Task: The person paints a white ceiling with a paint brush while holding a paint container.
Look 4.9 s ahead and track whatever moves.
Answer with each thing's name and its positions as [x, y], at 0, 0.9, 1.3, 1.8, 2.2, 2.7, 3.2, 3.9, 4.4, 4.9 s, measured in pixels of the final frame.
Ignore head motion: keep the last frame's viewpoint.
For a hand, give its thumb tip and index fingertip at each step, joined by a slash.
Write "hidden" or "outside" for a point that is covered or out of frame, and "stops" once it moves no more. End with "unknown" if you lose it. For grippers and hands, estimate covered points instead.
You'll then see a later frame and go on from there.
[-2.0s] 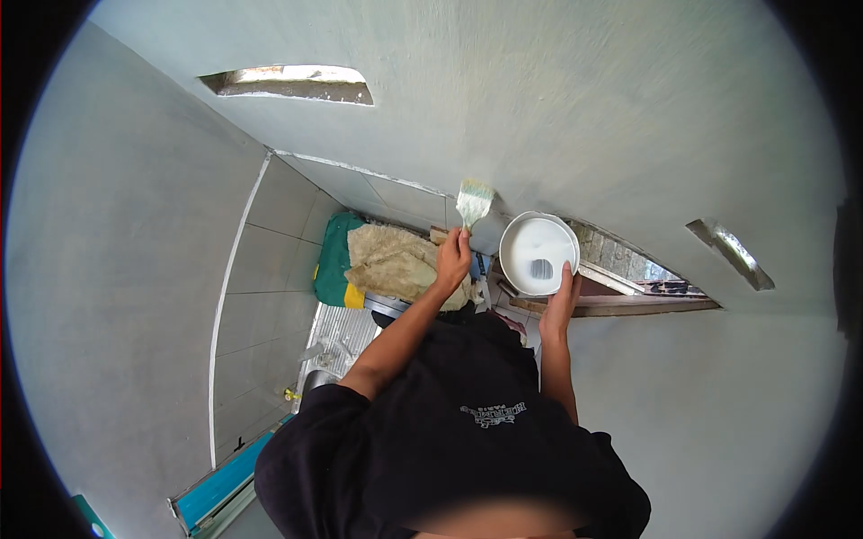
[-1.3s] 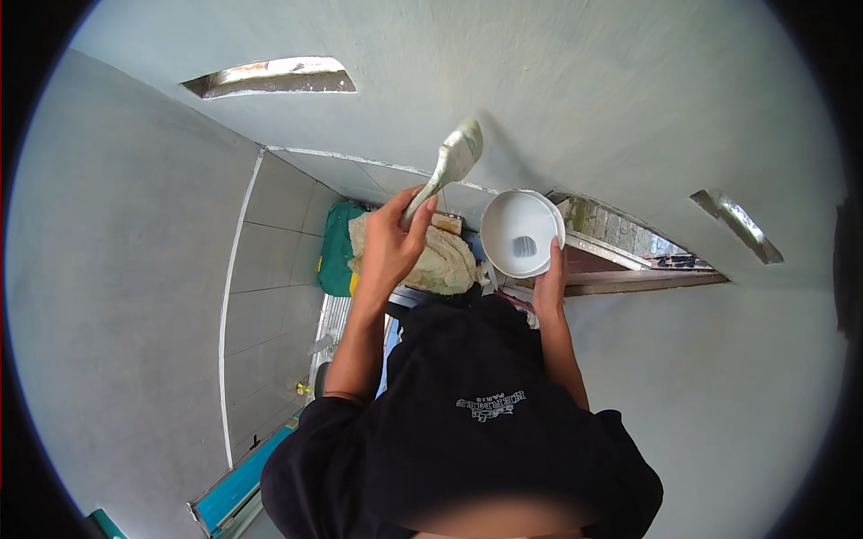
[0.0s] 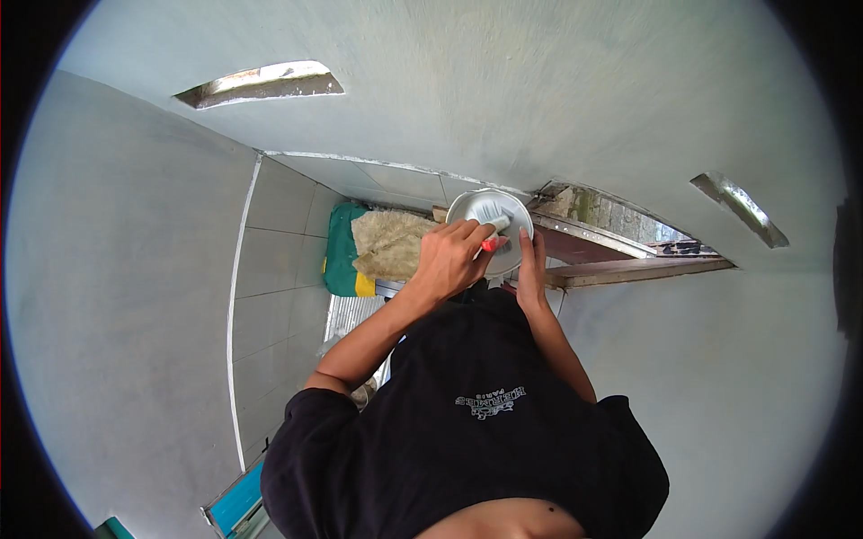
paint brush with red handle tip: [494, 232] [450, 222] [452, 187] [446, 200] [447, 190] [449, 154] [464, 203] [464, 154] [461, 204] [427, 153]
round white paint container: [491, 229] [529, 220] [536, 232] [540, 234] [526, 233] [535, 230] [536, 236] [537, 234] [538, 237] [530, 231]
left hand: [497, 238]/[490, 230] [429, 242]/[441, 248] [444, 207]/[451, 201] [441, 213]/[447, 217] [445, 197]/[453, 209] [443, 182]/[453, 186] [462, 216]/[464, 224] [461, 184]/[467, 191] [458, 216]/[460, 227] [417, 174]/[431, 187]
right hand: [526, 230]/[519, 226] [561, 229]/[556, 225] [567, 241]/[565, 236] [570, 244]/[567, 240] [557, 240]/[553, 238] [565, 239]/[561, 236] [566, 244]/[563, 242] [566, 242]/[562, 239] [566, 245]/[564, 243] [559, 238]/[555, 237]

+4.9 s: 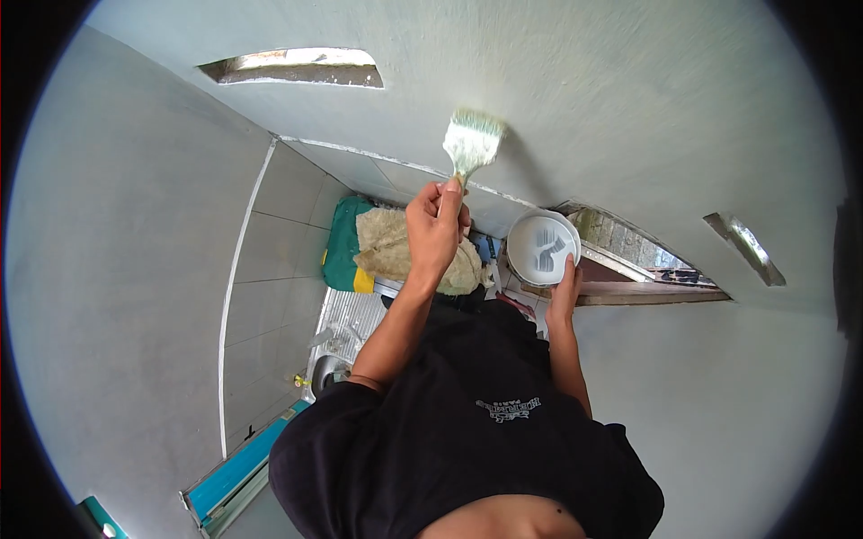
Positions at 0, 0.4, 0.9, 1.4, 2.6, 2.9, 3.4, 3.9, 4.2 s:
paint brush with red handle tip: [465, 162] [466, 173] [462, 200] [474, 140] [491, 134] [472, 155] [450, 194] [425, 174] [401, 197]
round white paint container: [543, 247] [542, 246] [546, 251] [538, 245] [543, 245] [545, 244] [543, 244] [509, 236] [481, 237]
left hand: [455, 181]/[465, 196] [458, 192]/[464, 199] [458, 210]/[461, 223] [468, 172]/[481, 185] [478, 167]/[494, 184] [458, 177]/[465, 185] [442, 202]/[444, 214] [403, 194]/[405, 195] [375, 199]/[380, 195]
right hand: [572, 256]/[566, 255] [571, 256]/[564, 255] [573, 261]/[568, 259] [566, 254]/[563, 252] [571, 254]/[563, 254] [574, 255]/[565, 253] [572, 256]/[567, 252] [541, 245]/[533, 232] [518, 235]/[504, 231]

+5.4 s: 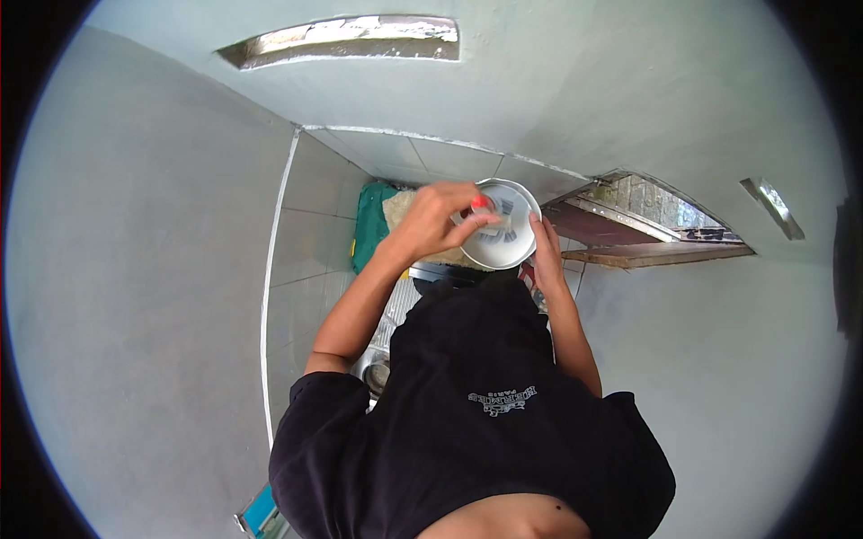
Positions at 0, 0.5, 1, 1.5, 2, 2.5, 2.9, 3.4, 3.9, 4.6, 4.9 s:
paint brush with red handle tip: [491, 216] [433, 222] [469, 221] [539, 147] hidden hidden [556, 79] [558, 97] [559, 113] hidden [602, 42]
round white paint container: [500, 225] [470, 236] [484, 215] [528, 192] [531, 206] [531, 207] [530, 214] [526, 211] [528, 217] [521, 220] [522, 225]
left hand: [490, 219]/[485, 210] [437, 225]/[434, 210] [449, 246]/[475, 226] [514, 187]/[543, 173] unknown
right hand: [533, 214]/[522, 212] [502, 214]/[493, 214] [521, 204]/[509, 203] [564, 198]/[554, 190] [565, 213]/[556, 207] [563, 214]/[554, 211] [561, 219]/[554, 216] [556, 219]/[550, 215] [557, 223]/[551, 220] stops

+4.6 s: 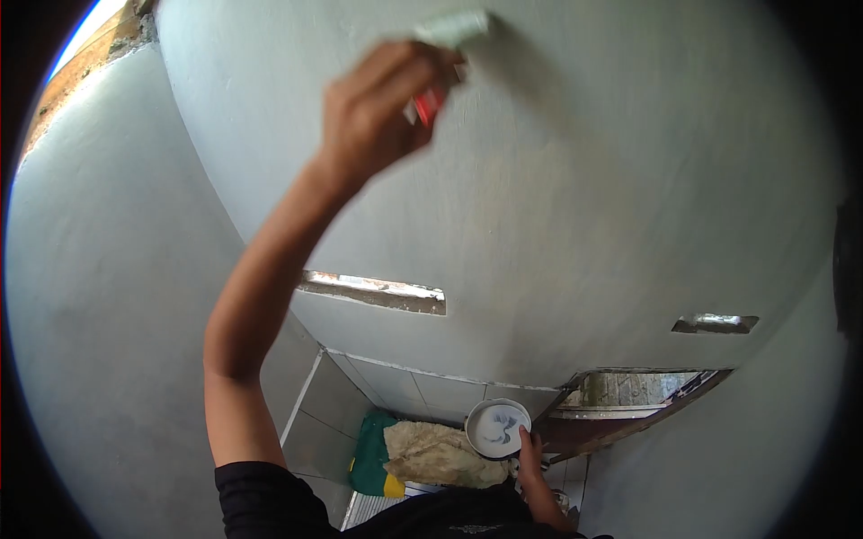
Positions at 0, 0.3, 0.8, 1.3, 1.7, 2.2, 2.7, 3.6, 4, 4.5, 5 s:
paint brush with red handle tip: [444, 54] [497, 302] [506, 245] [515, 163] [513, 169] [511, 176] [427, 11] [481, 344] [453, 262] [461, 377] [452, 395]
round white paint container: [498, 429] [498, 431] [496, 425] [495, 429] [504, 423] [502, 429] [506, 429] [520, 434] [509, 428] [505, 422] [483, 420]
left hand: [438, 83]/[449, 73] [491, 307]/[497, 301] outside [506, 171]/[515, 161] unknown
right hand: [522, 428]/[521, 427] [523, 428]/[523, 427] [520, 424]/[520, 425] [518, 427]/[518, 426] [508, 432]/[526, 423] [511, 438]/[529, 431] [529, 429]/[532, 430] [543, 435]/[541, 436] [534, 429]/[532, 428] [534, 422]/[529, 417] [515, 417]/[506, 413]

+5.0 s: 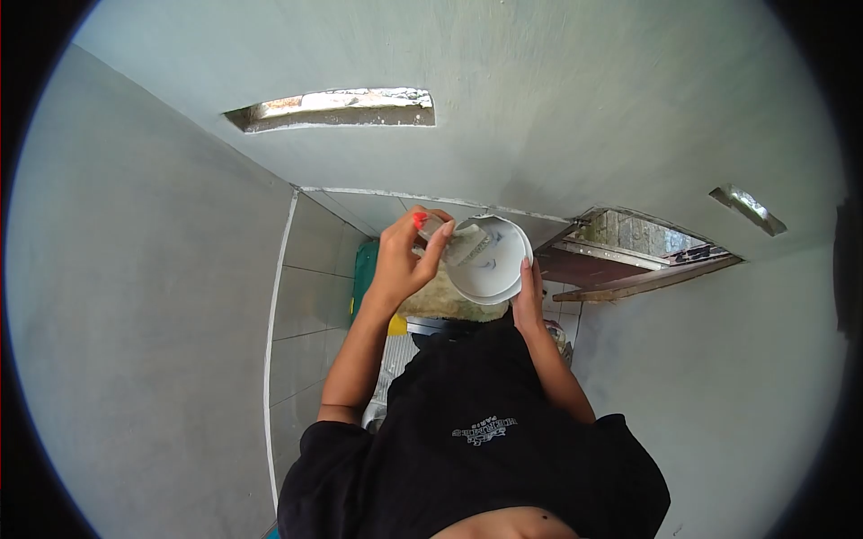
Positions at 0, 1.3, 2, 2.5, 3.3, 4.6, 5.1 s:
paint brush with red handle tip: [452, 239] [399, 94] hidden hidden hidden hidden hidden
round white paint container: [488, 260] [488, 245] [492, 246] [494, 248] [494, 262] [501, 267] [509, 268]
left hand: [450, 228]/[448, 226] [385, 130]/[387, 100] unknown

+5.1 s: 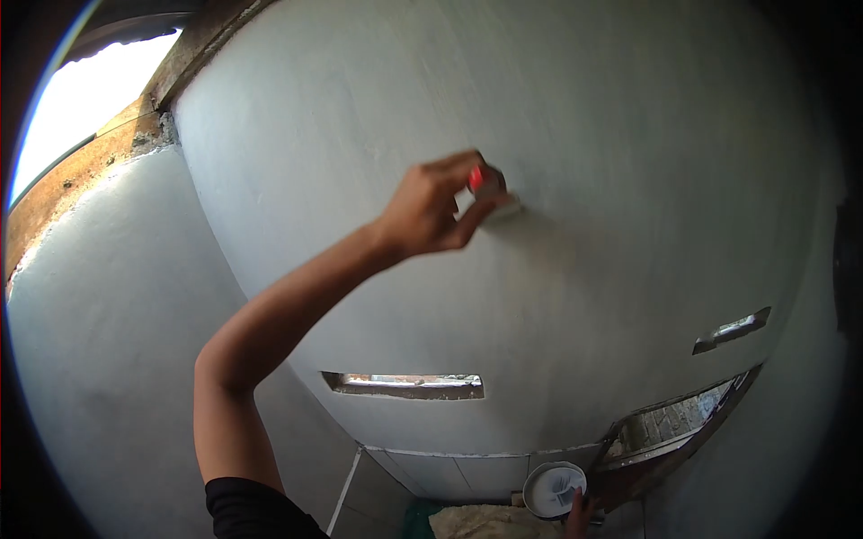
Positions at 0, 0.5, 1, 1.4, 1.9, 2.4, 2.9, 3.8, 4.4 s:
paint brush with red handle tip: [492, 193] outside outside [409, 33] [416, 99] [467, 220] [489, 342] [493, 445] [518, 485]
round white paint container: [554, 490] [546, 489] [559, 480] [551, 486] [558, 489] [561, 494] [570, 483] [547, 481] [522, 500]
left hand: [496, 200]/[494, 193] outside outside [403, 47]/[410, 39] [411, 85]/[413, 76] [478, 257]/[477, 249] [486, 352]/[490, 344] [492, 456]/[491, 449] [528, 477]/[522, 477]
right hand: [575, 496]/[578, 493] [571, 491]/[573, 487] [576, 484]/[576, 482] [577, 486]/[574, 483] [580, 492]/[589, 491] [587, 493]/[586, 493] [594, 478]/[599, 479] [574, 479]/[564, 476] [550, 482]/[538, 485]

